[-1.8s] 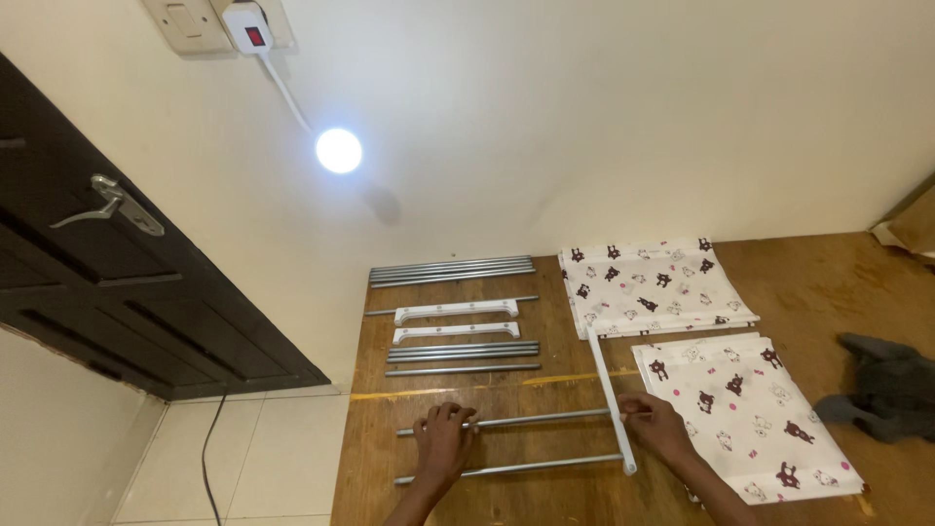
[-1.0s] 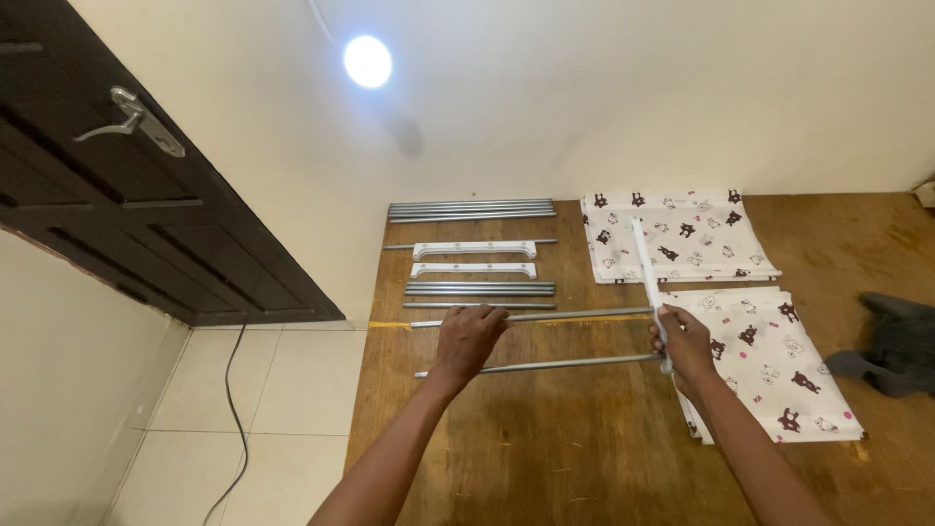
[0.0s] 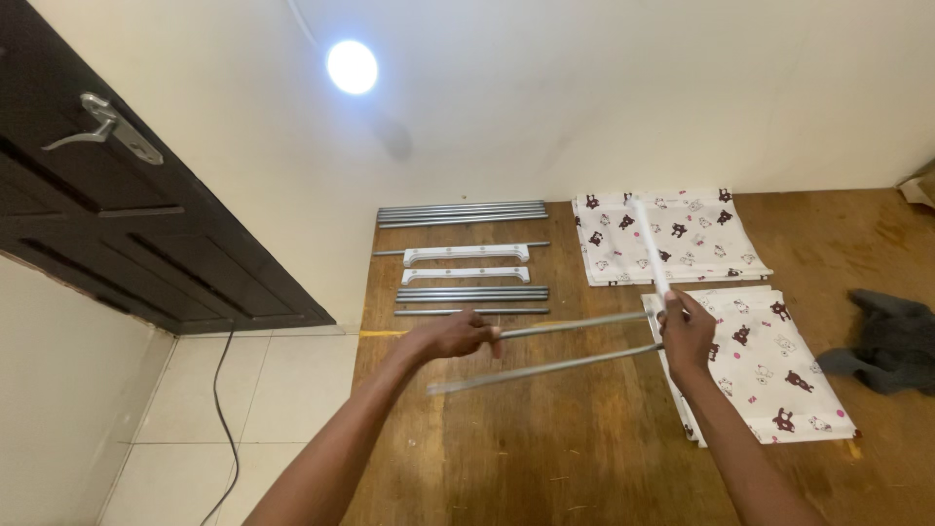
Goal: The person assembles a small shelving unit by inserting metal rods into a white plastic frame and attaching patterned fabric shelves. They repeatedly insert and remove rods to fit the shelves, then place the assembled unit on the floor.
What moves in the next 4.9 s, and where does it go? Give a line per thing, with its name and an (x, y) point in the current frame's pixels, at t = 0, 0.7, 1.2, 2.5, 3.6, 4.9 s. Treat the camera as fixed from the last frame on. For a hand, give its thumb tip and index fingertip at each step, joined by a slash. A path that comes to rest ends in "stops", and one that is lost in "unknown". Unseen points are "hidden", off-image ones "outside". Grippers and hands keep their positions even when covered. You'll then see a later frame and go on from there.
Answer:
long metal rod: (526, 332) (492, 306) (491, 286) (483, 197) (483, 197) hidden
long metal rod: (544, 368) (510, 380) (526, 395) (526, 395) (526, 395) (527, 338)
long metal rod: (460, 248) (460, 248) (460, 248) (484, 218) (474, 210) (474, 210)
white plastic side bracket: (656, 269) (626, 331) (647, 357) (647, 357) (647, 357) (624, 291)
left hand: (497, 324)/(490, 352) (459, 313)/(466, 307) (462, 295)/(471, 289) (454, 220)/(452, 222) (419, 247)/(408, 235) (514, 343)/(510, 340)
right hand: (674, 295)/(667, 293) (632, 347)/(628, 346) (599, 285)/(598, 284) (571, 240)/(568, 233) (605, 258)/(603, 251) (643, 323)/(636, 333)

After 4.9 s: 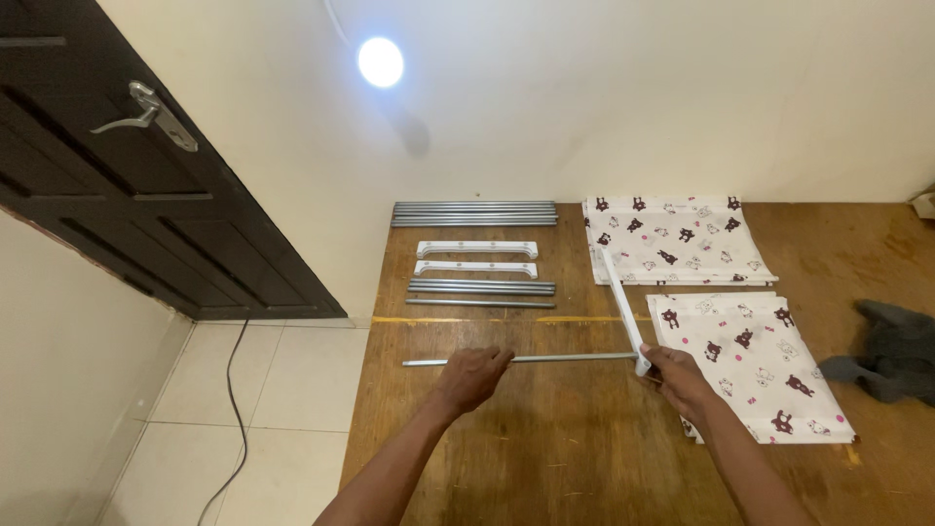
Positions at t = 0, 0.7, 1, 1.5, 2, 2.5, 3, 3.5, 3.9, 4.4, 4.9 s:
long metal rod: (520, 359) (483, 323) (473, 318) (476, 268) (483, 238) (475, 236) (470, 228) stops
white plastic side bracket: (625, 311) (633, 310) (596, 335) (605, 341) (605, 341) (605, 341) (613, 336) (537, 284) (495, 282) (469, 270) (486, 276)
left hand: (507, 363)/(503, 360) (473, 330)/(468, 322) (469, 325)/(475, 314) (451, 267)/(458, 256) (413, 244)/(406, 229) (397, 248)/(378, 225) (416, 254)/(396, 227) (524, 289)/(525, 281) (430, 283)/(430, 292) (409, 277)/(400, 268) (439, 266)/(422, 248)
right hand: (644, 346)/(636, 356) (644, 349)/(639, 354) (603, 373)/(612, 380) (593, 264)/(601, 266) (577, 243)/(582, 245) (571, 247)/(574, 237) (599, 315)/(617, 313) (568, 299)/(566, 304) (573, 286)/(569, 295) (537, 274)/(543, 281) (560, 268)/(568, 265)

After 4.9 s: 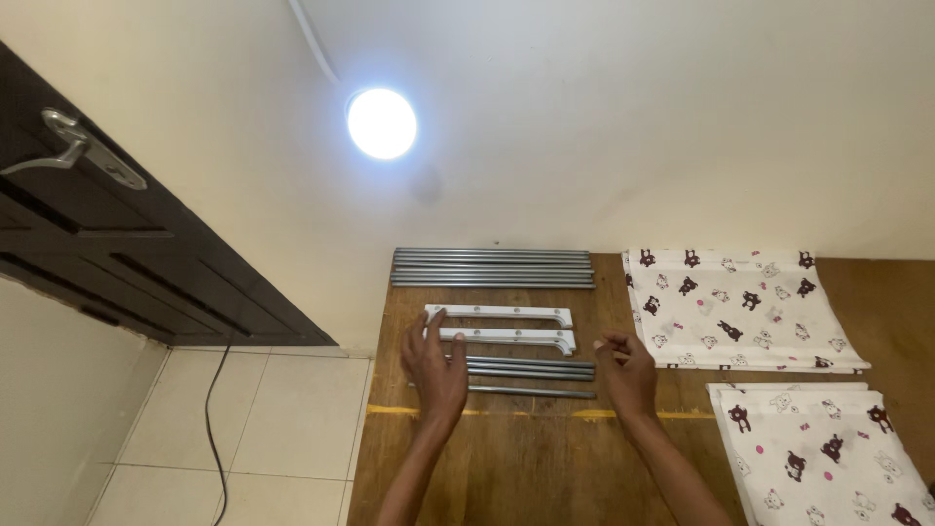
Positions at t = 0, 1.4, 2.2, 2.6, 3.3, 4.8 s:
left hand: (462, 336)/(443, 313) outside unknown
right hand: (599, 341)/(605, 334) outside outside outside outside outside

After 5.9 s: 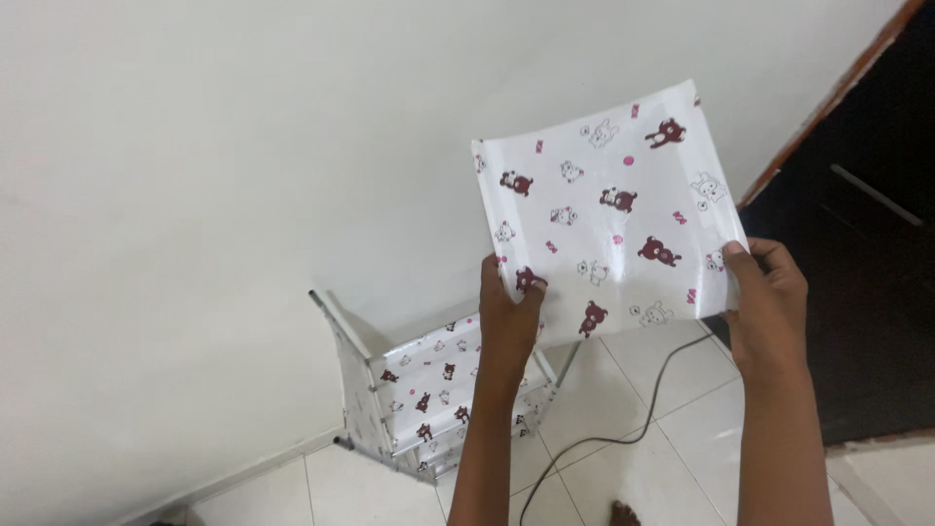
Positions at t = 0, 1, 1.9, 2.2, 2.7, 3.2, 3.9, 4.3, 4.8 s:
bear-print fabric side panel: (611, 219) outside hidden hidden hidden outside hidden hidden hidden
left hand: (539, 275)/(512, 249) outside outside unknown
right hand: (730, 249)/(726, 245) outside unknown

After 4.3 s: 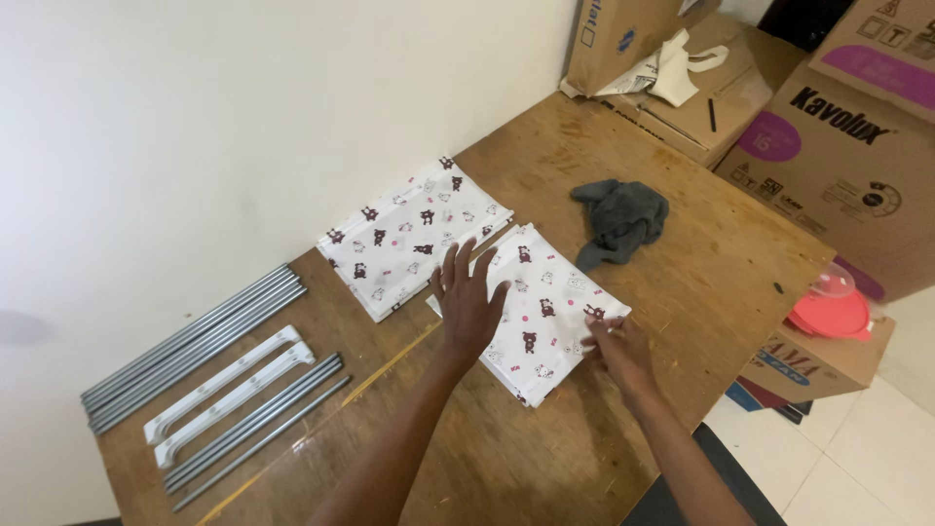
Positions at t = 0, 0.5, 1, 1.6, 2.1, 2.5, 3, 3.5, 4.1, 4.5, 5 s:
bear-print fabric side panel: (532, 314) (509, 299) stops
left hand: (507, 285)/(491, 249) (360, 233)/(281, 196) outside unknown
right hand: (589, 319)/(596, 328) (431, 219)/(431, 176) (106, 451)/(101, 397) outside unknown

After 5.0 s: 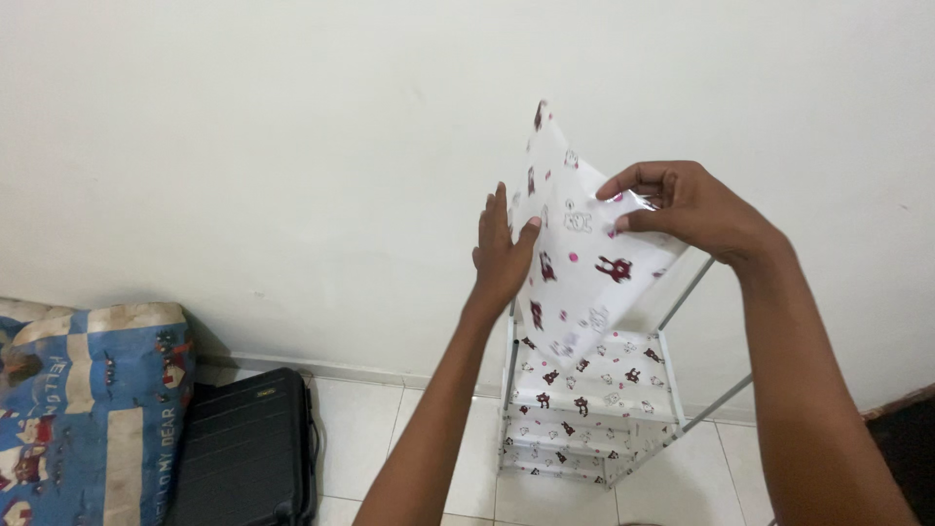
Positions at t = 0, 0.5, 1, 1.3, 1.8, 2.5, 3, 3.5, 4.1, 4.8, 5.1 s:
bear-print fabric side panel: (584, 241) (699, 341) (723, 325) (752, 348) outside hidden hidden hidden hidden hidden hidden
left hand: (536, 220)/(499, 188) (628, 292)/(638, 316) (645, 239)/(657, 245) (678, 260)/(673, 258) outside outside unknown
right hand: (616, 226)/(604, 198) (737, 263)/(720, 251) (901, 274)/(889, 249) (856, 412)/(867, 384) outside unknown

